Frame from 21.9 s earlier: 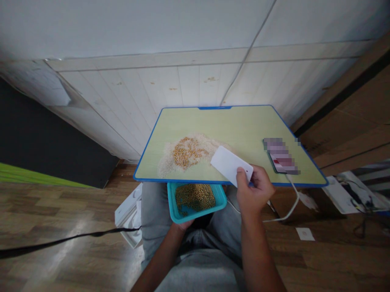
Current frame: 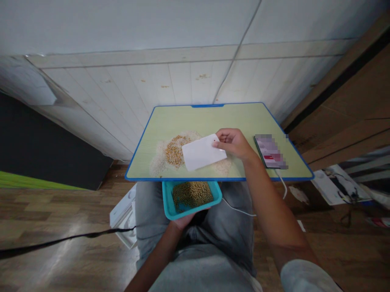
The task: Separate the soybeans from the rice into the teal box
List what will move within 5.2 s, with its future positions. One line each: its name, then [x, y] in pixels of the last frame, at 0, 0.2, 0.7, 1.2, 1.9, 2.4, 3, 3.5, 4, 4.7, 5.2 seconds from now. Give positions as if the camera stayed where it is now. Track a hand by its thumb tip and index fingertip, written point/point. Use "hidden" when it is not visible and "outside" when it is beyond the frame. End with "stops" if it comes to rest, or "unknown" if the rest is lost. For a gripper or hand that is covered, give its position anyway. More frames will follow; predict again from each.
white plastic card: [204, 152] [191, 154] [167, 160] [169, 162] [207, 147] [212, 144] [210, 147] [210, 150] [210, 154] [209, 151] [204, 142]
teal plastic box: hidden [180, 195] [176, 193] [178, 193] [184, 193] [191, 195] [196, 197] stops
right hand: [209, 148]/[215, 144] [198, 151]/[204, 146] [172, 158]/[179, 156] [173, 159]/[181, 157] [210, 140]/[218, 139] [218, 137]/[223, 136] [214, 140]/[219, 139] [214, 142]/[218, 141] [213, 146]/[218, 144] [211, 142]/[218, 141] [211, 141]/[213, 129]

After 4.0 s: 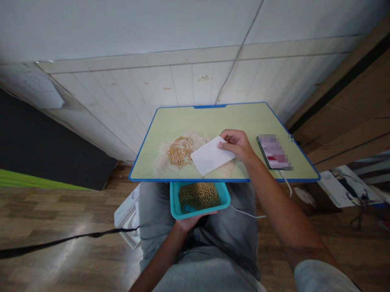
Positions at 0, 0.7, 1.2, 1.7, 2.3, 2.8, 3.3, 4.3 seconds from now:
white plastic card: [213, 156] [211, 153] [207, 143] [207, 162] [212, 153] [212, 148] [208, 149] [212, 139]
right hand: [215, 147]/[220, 145] [213, 144]/[220, 142] [213, 142]/[215, 131] [210, 160]/[217, 151] [217, 148]/[227, 141] [216, 144]/[224, 139] [211, 144]/[216, 139] [219, 135]/[219, 133]

